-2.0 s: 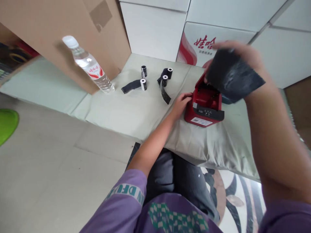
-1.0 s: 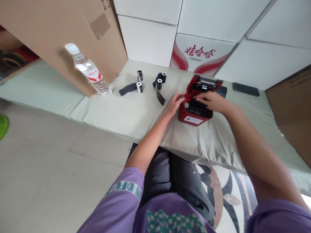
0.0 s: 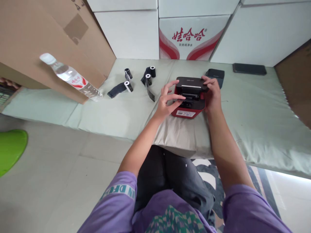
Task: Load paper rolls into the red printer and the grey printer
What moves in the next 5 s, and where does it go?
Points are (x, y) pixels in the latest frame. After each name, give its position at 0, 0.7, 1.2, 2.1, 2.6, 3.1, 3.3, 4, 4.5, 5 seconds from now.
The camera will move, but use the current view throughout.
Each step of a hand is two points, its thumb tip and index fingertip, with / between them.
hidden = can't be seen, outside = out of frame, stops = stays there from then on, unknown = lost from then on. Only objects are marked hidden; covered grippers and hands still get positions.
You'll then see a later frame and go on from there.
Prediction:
red printer with black lid: (190, 99) (189, 99) (189, 99) (188, 97) (188, 98) (188, 85) (187, 63) (183, 70) stops
small grey printer: (216, 77) (216, 77) (216, 77) (216, 77) (216, 77) (216, 77) (216, 77) (216, 77) (210, 71) (184, 96)
left hand: (182, 101)/(184, 99) (176, 96)/(181, 90) (182, 96)/(180, 97) (175, 88)/(174, 83) (176, 89)/(178, 83) (177, 86)/(178, 77) (176, 67)/(179, 61) (166, 73)/(169, 70) (184, 88)/(185, 90) (180, 84)/(181, 90)
right hand: (208, 84)/(207, 85) (201, 89)/(201, 79) (206, 82)/(201, 78) (199, 91)/(196, 81) (199, 91)/(197, 85) (185, 95)/(194, 79) (183, 76)/(193, 58) (203, 68)/(223, 56) (202, 79)/(223, 63) (177, 103)/(191, 86)

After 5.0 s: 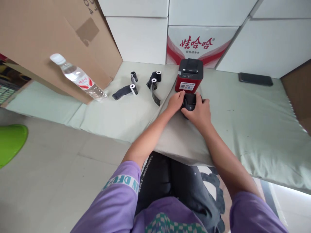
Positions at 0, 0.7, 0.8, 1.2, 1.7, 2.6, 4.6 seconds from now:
small grey printer: (190, 103) (190, 109) stops
slim black and white paper roll: (134, 89) (134, 89) (134, 89) (134, 89) (134, 89) (134, 89) (142, 86)
left hand: (185, 90)/(186, 96) (181, 97)/(184, 99) (181, 97)/(184, 99) (180, 99)/(185, 99) (179, 100)/(184, 99) (181, 102)/(184, 107) (142, 81)/(137, 83)
right hand: (182, 109)/(196, 92) (204, 94)/(200, 90) (205, 94)/(202, 90) (206, 94)/(204, 91) (192, 106)/(193, 90) (215, 89)/(208, 103) (219, 90)/(208, 97)

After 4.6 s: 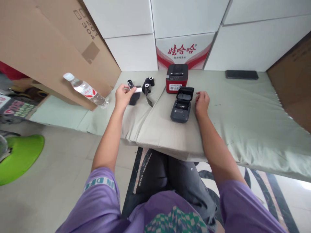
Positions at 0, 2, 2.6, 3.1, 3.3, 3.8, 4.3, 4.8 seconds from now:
small grey printer: (181, 109) (181, 110) (181, 111) (180, 112) (181, 113) (181, 112) (178, 110) (205, 84)
slim black and white paper roll: (136, 91) (183, 101) hidden hidden hidden hidden hidden hidden
left hand: (136, 87)/(131, 89) (180, 100)/(182, 103) (178, 101)/(180, 103) (179, 103)/(182, 98) (179, 104)/(182, 98) (178, 103)/(181, 98) (169, 93)/(172, 95) (171, 95)/(173, 96)

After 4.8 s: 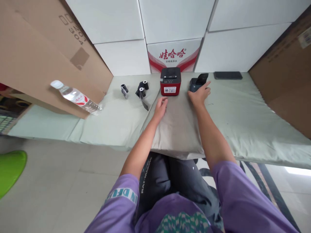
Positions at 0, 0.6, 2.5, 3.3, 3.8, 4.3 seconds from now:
red printer with black lid: (171, 82) (171, 82) (177, 102) (176, 102) (175, 101) hidden
black paper roll: hidden hidden (177, 95) (176, 95) (186, 90) (130, 89)
left hand: (166, 97)/(168, 98) (162, 80)/(160, 79) (167, 104)/(165, 88) (165, 100)/(167, 88) (164, 98)/(168, 89) unknown
right hand: (187, 92)/(208, 81) (175, 81)/(178, 77) (189, 95)/(183, 90) (180, 104)/(179, 102) (181, 97)/(181, 92) (129, 91)/(127, 90)

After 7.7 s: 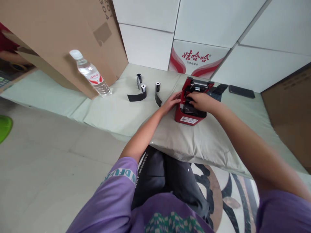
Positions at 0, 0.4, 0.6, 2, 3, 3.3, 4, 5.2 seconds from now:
red printer with black lid: (193, 105) (193, 105) (193, 104) (192, 108) (191, 108) (195, 99) (189, 82) (189, 82)
left hand: (181, 101)/(185, 92) (181, 101)/(185, 92) (181, 101)/(186, 92) (184, 101)/(184, 93) (179, 103)/(182, 97) (187, 102)/(188, 92) (178, 84)/(173, 79) (189, 106)/(190, 101)
right hand: (190, 102)/(185, 99) (189, 105)/(186, 104) (190, 102)/(186, 104) (204, 102)/(204, 93) (201, 109)/(199, 106) (190, 112)/(204, 96) (196, 85)/(202, 79) (204, 99)/(224, 92)

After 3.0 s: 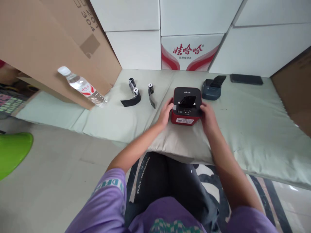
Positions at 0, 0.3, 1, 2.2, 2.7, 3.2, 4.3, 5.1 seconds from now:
red printer with black lid: (186, 106) (188, 95) (183, 78) stops
small grey printer: (211, 89) (211, 89) (211, 89) (208, 89) (183, 102) (182, 107) stops
left hand: (172, 102)/(175, 95) (179, 100)/(180, 89) (171, 81)/(167, 78) (186, 104)/(187, 97) (174, 93)/(178, 92) (177, 94)/(182, 90) (176, 96)/(178, 89) (172, 104)/(182, 96)
right hand: (197, 105)/(196, 102) (183, 110)/(198, 91) (189, 81)/(196, 73) (201, 94)/(223, 82) (175, 109)/(191, 92) (187, 101)/(193, 95) unknown

